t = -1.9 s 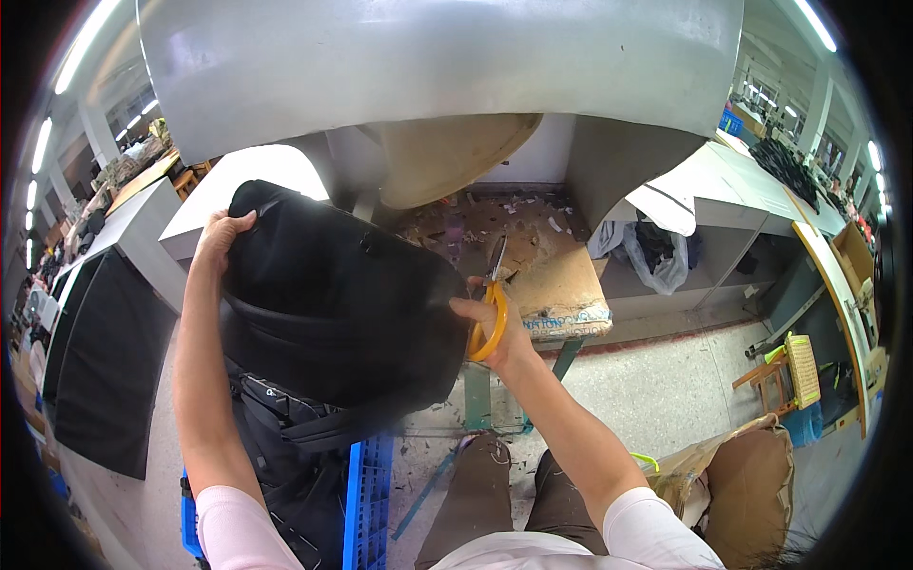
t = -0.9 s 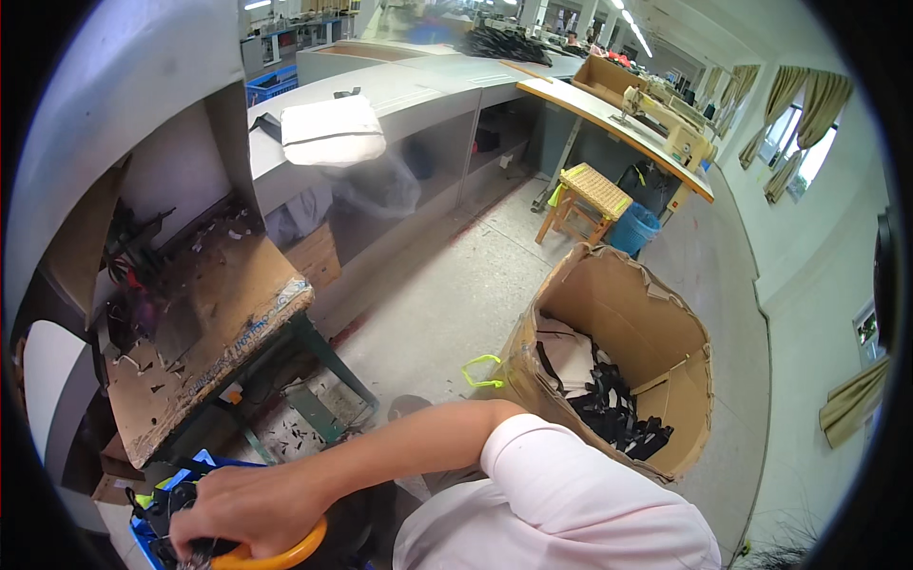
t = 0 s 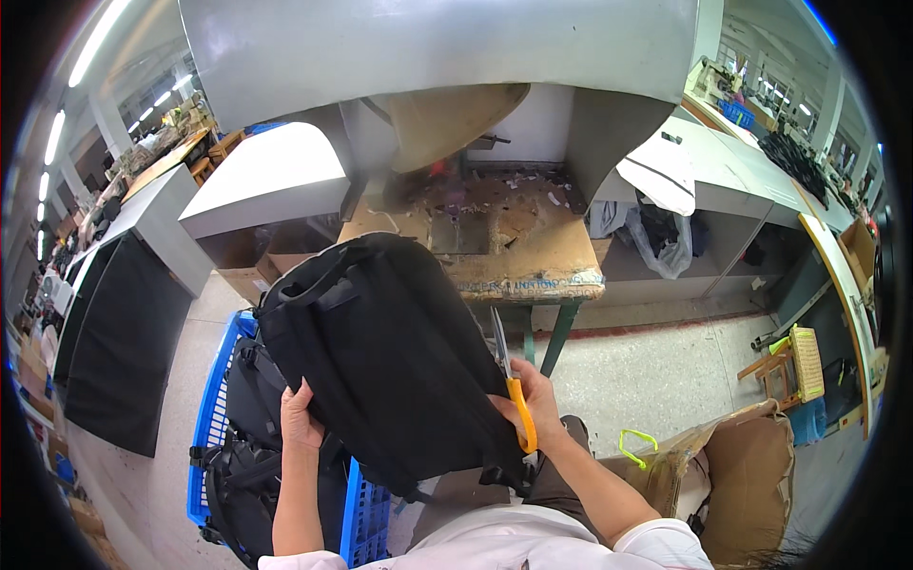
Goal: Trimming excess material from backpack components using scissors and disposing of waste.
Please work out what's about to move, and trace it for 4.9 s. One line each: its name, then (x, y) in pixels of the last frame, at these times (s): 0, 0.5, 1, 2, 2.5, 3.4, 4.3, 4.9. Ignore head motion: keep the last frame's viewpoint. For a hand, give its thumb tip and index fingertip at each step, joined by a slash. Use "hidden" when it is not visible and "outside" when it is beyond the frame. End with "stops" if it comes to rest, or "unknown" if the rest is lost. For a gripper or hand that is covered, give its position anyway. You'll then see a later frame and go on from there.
yellow-handled scissors: (512, 382) (517, 342) (515, 363) (512, 401) (523, 402) (510, 419) (542, 291) (542, 270)
black and beige backpack: (388, 356) (406, 326) (408, 339) (365, 424) (354, 436) (355, 419) (413, 336) (417, 323)
left hand: (307, 379)/(307, 365) (329, 333)/(336, 329) (333, 332)/(342, 326) (269, 446)/(284, 439) (273, 452)/(285, 447) (243, 409)/(227, 401) (303, 295)/(305, 293) (309, 274)/(311, 274)
right hand: (486, 401)/(497, 365) (492, 360)/(505, 331) (494, 382)/(503, 351) (488, 427)/(489, 397) (499, 418)/(506, 387) (490, 428)/(479, 383) (521, 322)/(529, 288) (524, 299)/(530, 271)

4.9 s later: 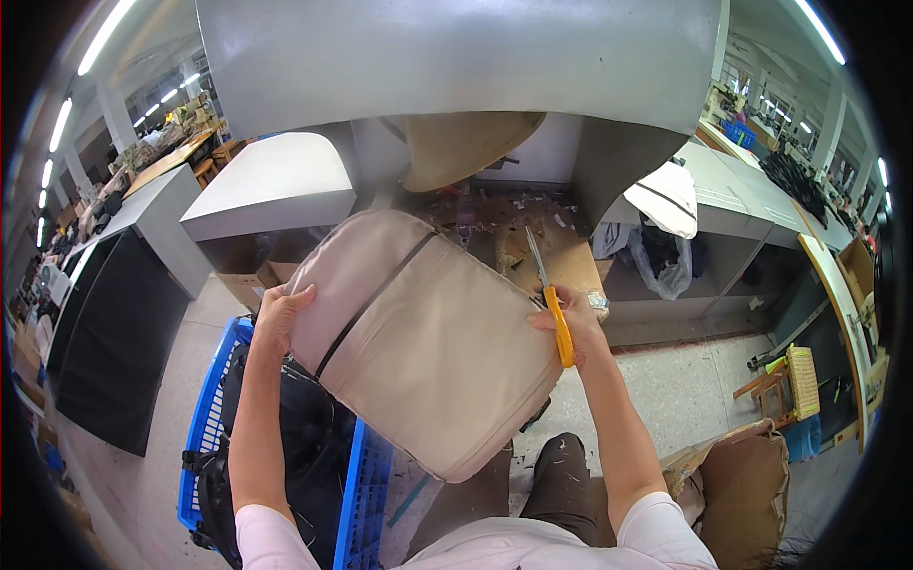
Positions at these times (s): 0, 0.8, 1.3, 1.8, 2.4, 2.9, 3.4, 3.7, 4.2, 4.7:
yellow-handled scissors: (549, 292) (563, 323) (542, 366) (442, 376) (469, 482) (533, 325) (521, 279) (519, 268) (527, 265) (550, 275)
black and beige backpack: (424, 342) (435, 353) (456, 384) (411, 440) (291, 424) (374, 348) (378, 333) (377, 330) (382, 329) (400, 326)
left hand: (315, 288)/(317, 287) (331, 301)/(333, 298) (317, 349)/(299, 315) (312, 443)/(306, 398) (199, 474)/(210, 450) (285, 398)/(282, 373) (296, 371)/(303, 353) (299, 367)/(306, 349) (307, 367)/(311, 348) (328, 373)/(331, 356)
right hand: (531, 321)/(537, 293) (544, 350)/(549, 320) (522, 387)/(522, 339) (446, 393)/(451, 336) (445, 504)/(449, 461) (505, 343)/(522, 312) (496, 302)/(512, 270) (495, 291)/(510, 262) (504, 285)/(517, 258) (527, 296)/(539, 267)

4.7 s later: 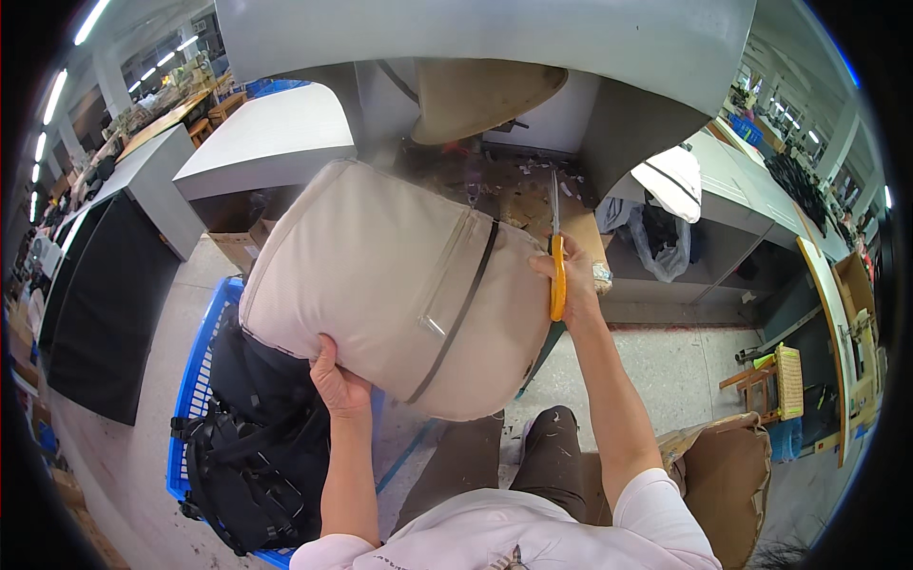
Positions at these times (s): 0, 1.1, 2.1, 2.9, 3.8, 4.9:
yellow-handled scissors: (556, 242) (510, 369) (635, 546) (639, 517) (647, 486) (758, 468)
black and beige backpack: (399, 285) (223, 494) hidden hidden hidden hidden
black and beige backpack: (672, 484) (672, 484) (672, 484) (674, 479) (678, 477) (744, 439)
left hand: (322, 333)/(325, 315) (148, 524)/(141, 506) (358, 440)/(354, 429) (393, 455)/(390, 446) (377, 440)/(372, 431) (699, 443)/(714, 408)
right hand: (532, 262)/(545, 233) (487, 389)/(495, 353) (628, 532)/(635, 539) (640, 514)/(644, 518) (644, 484)/(651, 493) (749, 466)/(782, 457)

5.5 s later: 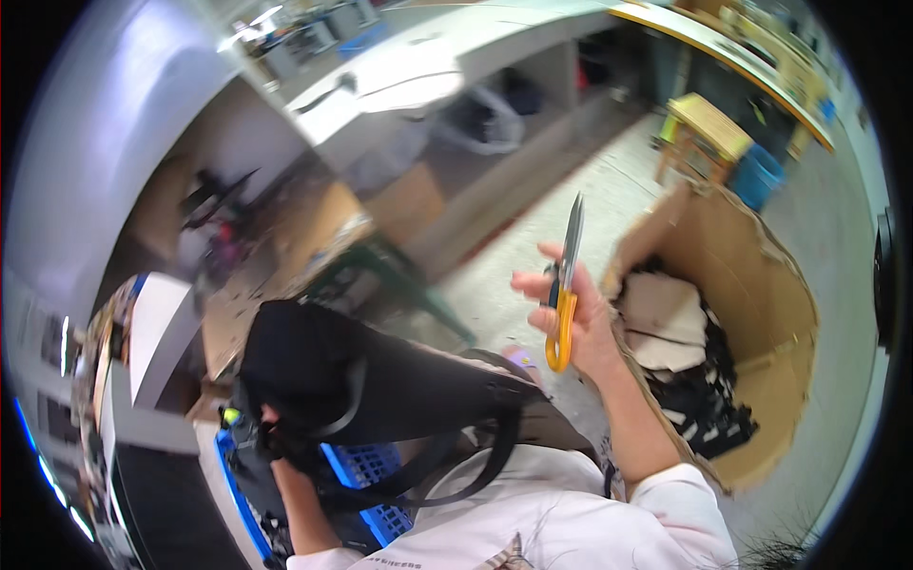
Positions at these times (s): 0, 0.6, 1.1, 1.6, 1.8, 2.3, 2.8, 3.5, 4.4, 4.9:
yellow-handled scissors: (565, 289) (478, 368) (433, 396) (481, 374) (518, 383) (494, 387) (491, 386) (489, 390) (486, 385) (494, 383)
black and beige backpack: (378, 385) (386, 391) (376, 419) (392, 440) (391, 438) (388, 438) (375, 443) (378, 451) (380, 454) (384, 457)
left hand: (257, 424)/(262, 411) (314, 430)/(313, 420) (309, 385)/(277, 334) (302, 401)/(297, 389) (292, 400)/(287, 388) (275, 401)/(267, 391) (266, 415)/(257, 401) (258, 440)/(250, 420) (254, 455)/(248, 430) (252, 458)/(250, 439)
right hand: (530, 316)/(543, 249) (466, 395)/(456, 350) (433, 418)/(398, 382) (472, 403)/(458, 378) (506, 413)/(497, 371) (493, 422)/(488, 370) (492, 404)/(491, 376) (489, 422)/(486, 377) (488, 419)/(483, 371) (498, 412)/(492, 371)

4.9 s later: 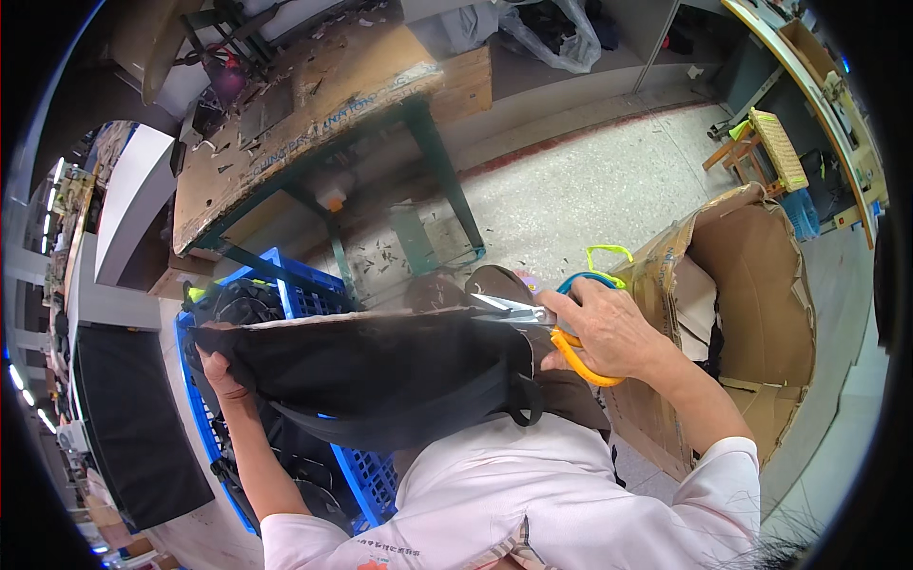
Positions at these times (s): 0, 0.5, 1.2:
left hand: (217, 356)/(219, 327) (222, 349)/(225, 322) (237, 334)/(240, 306)
right hand: (546, 359)/(554, 307) (540, 364)/(545, 314) (531, 380)/(520, 304)

